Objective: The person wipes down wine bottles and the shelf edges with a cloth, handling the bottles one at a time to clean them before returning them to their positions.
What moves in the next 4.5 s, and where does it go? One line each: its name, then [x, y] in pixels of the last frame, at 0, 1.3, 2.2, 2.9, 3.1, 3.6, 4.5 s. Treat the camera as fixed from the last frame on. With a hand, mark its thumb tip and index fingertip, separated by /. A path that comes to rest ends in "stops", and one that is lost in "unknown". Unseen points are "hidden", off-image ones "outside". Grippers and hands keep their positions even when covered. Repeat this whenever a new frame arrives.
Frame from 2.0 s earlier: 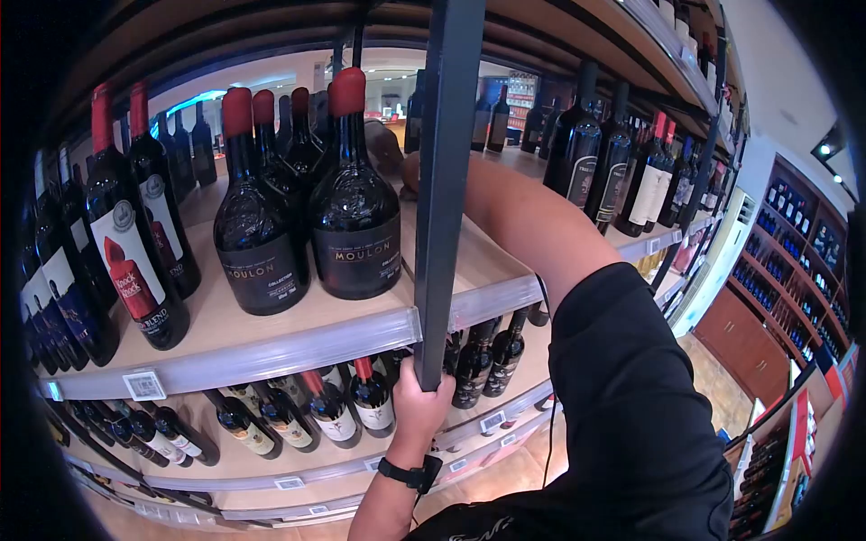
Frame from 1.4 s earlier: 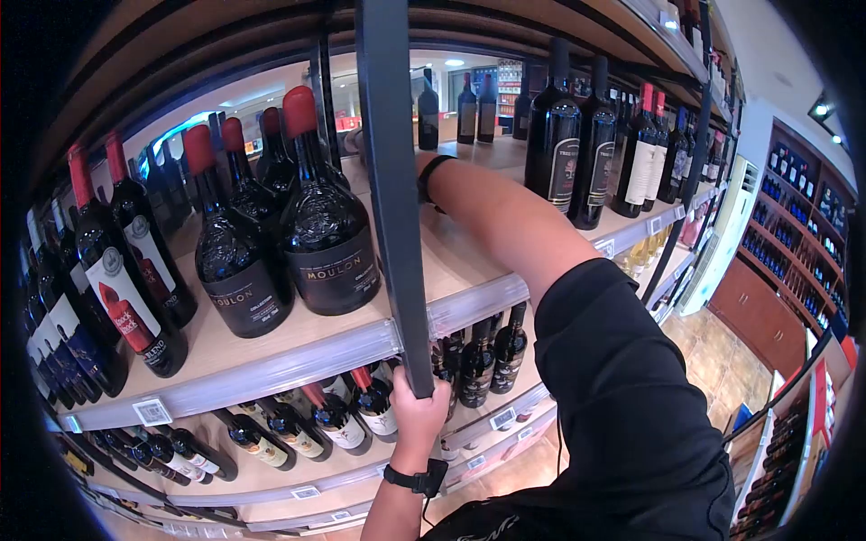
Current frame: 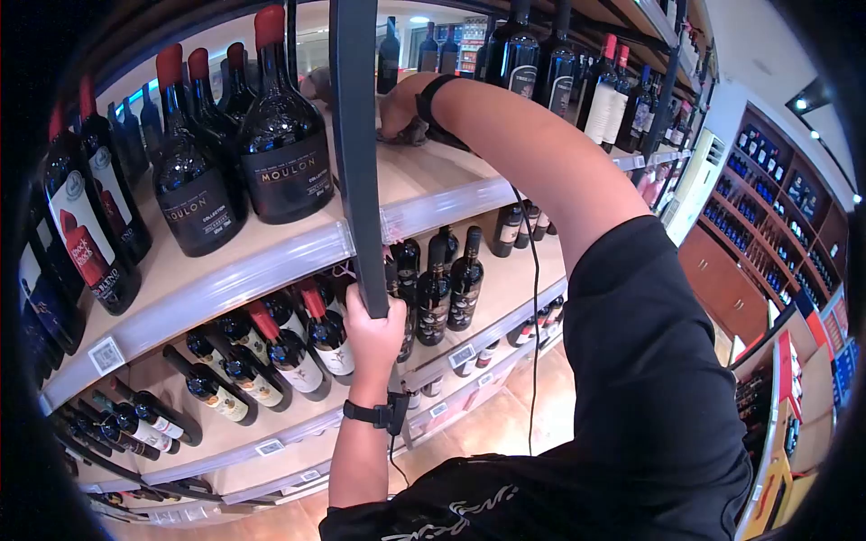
gray cleaning cloth: [403, 133] [437, 168] [543, 257] [516, 403] [511, 410] [523, 415] [568, 359]
left hand: [391, 300]/[377, 291] [391, 296]/[376, 292] [388, 294]/[373, 288] [385, 294]/[372, 286] [384, 293]/[372, 288] [370, 296]/[358, 290] [385, 298]/[369, 289]
right hand: [390, 135]/[396, 131] [453, 169]/[428, 164] [578, 258]/[556, 225] [525, 399]/[511, 385] [519, 402]/[504, 387] [533, 401]/[511, 401] [573, 332]/[569, 342]

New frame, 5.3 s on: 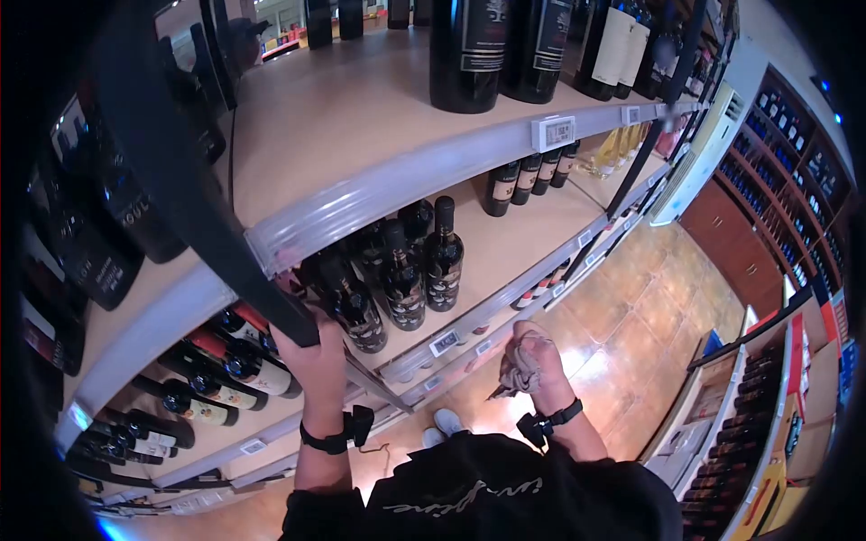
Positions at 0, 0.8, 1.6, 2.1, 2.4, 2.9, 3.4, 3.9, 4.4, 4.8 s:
gray cleaning cloth: [516, 368] [387, 195] [332, 225] [508, 153] [518, 154] [455, 171] [340, 272] [569, 146] [565, 141] [560, 143]
left hand: [318, 315]/[296, 297] [316, 310]/[299, 302] [316, 307]/[291, 297] [314, 321]/[300, 310] [315, 316]/[302, 311] [315, 319]/[308, 314] [314, 311]/[302, 303] [315, 311]/[308, 306] stops
right hand: [522, 340]/[517, 341] [370, 253]/[388, 197] [305, 306]/[302, 250] [492, 178]/[512, 135] [504, 177]/[522, 136] [420, 223]/[432, 170] [359, 352]/[340, 322] [551, 169]/[585, 131] [549, 180]/[560, 139] [552, 181]/[562, 137]

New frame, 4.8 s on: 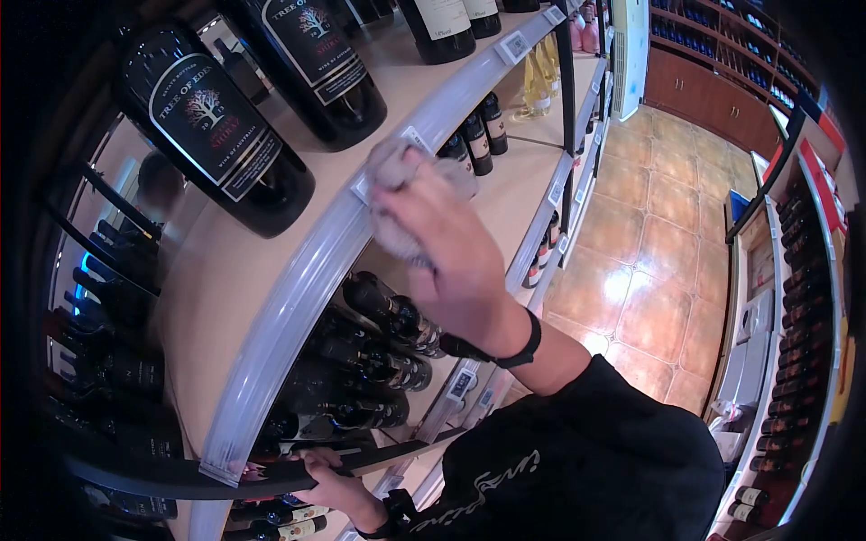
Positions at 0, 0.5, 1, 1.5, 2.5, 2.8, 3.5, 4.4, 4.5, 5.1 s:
gray cleaning cloth: [399, 189] [399, 244] [534, 370] [567, 407] [582, 283] [582, 255] [564, 100] [485, 81] [444, 112] [514, 59]
left hand: [306, 455]/[298, 453] [306, 454]/[294, 452] [308, 455]/[289, 450] [312, 449]/[289, 441] [300, 460]/[295, 458] [296, 463]/[298, 463] [293, 464]/[304, 468] stops
right hand: [424, 236]/[388, 189] [423, 270]/[395, 232] [516, 339]/[501, 342] [545, 373]/[511, 403] [602, 269]/[575, 256] [594, 254]/[570, 245] [569, 139]/[568, 88] [491, 110]/[492, 82] [471, 144]/[463, 124] [518, 92]/[519, 57]

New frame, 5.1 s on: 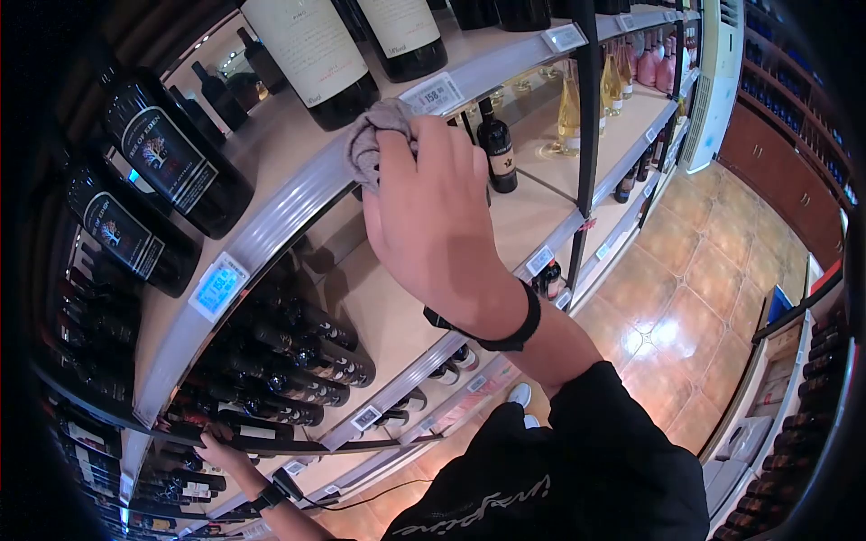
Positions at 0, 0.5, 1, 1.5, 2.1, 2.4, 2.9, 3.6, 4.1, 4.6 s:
gray cleaning cloth: [379, 139] [474, 93] [402, 122] [400, 130] [547, 382] [475, 394] [478, 462] [610, 348] [646, 269] [643, 203]
left hand: [204, 426]/[211, 434] [204, 425]/[210, 432] [203, 426]/[209, 433] [202, 426]/[208, 431] [201, 428]/[208, 435] [206, 426]/[208, 427] [207, 419]/[206, 417] [201, 421]/[198, 412] [193, 432]/[204, 431] [195, 436]/[199, 430]
right hand: [381, 187]/[384, 137] [461, 133]/[476, 95] [406, 161]/[405, 140] [424, 176]/[404, 160] [559, 363]/[532, 384] [473, 415]/[460, 392] [493, 479]/[458, 453] [624, 331]/[609, 317] [645, 264]/[640, 245] [656, 189]/[641, 184]

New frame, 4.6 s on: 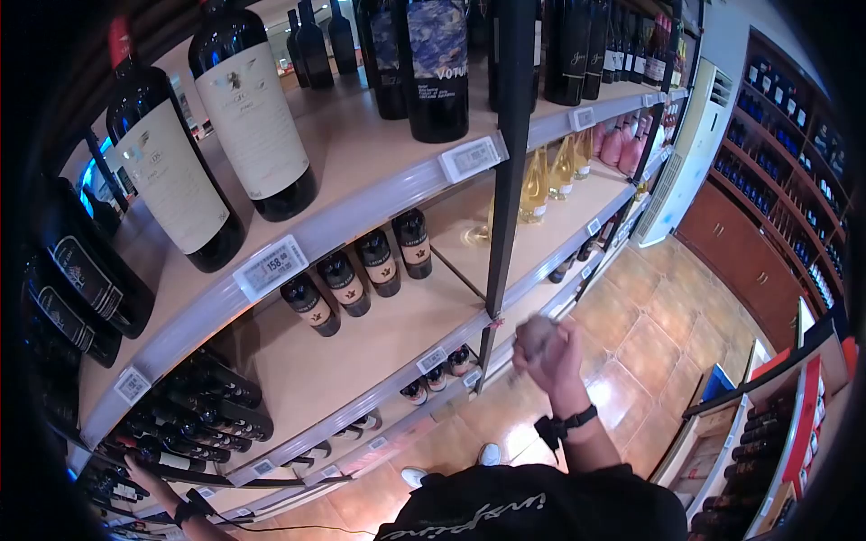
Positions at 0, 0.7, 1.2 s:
gray cleaning cloth: [534, 339] [410, 180] [376, 212]
right hand: [554, 326]/[538, 320] [429, 199]/[423, 160] [383, 229]/[379, 185]

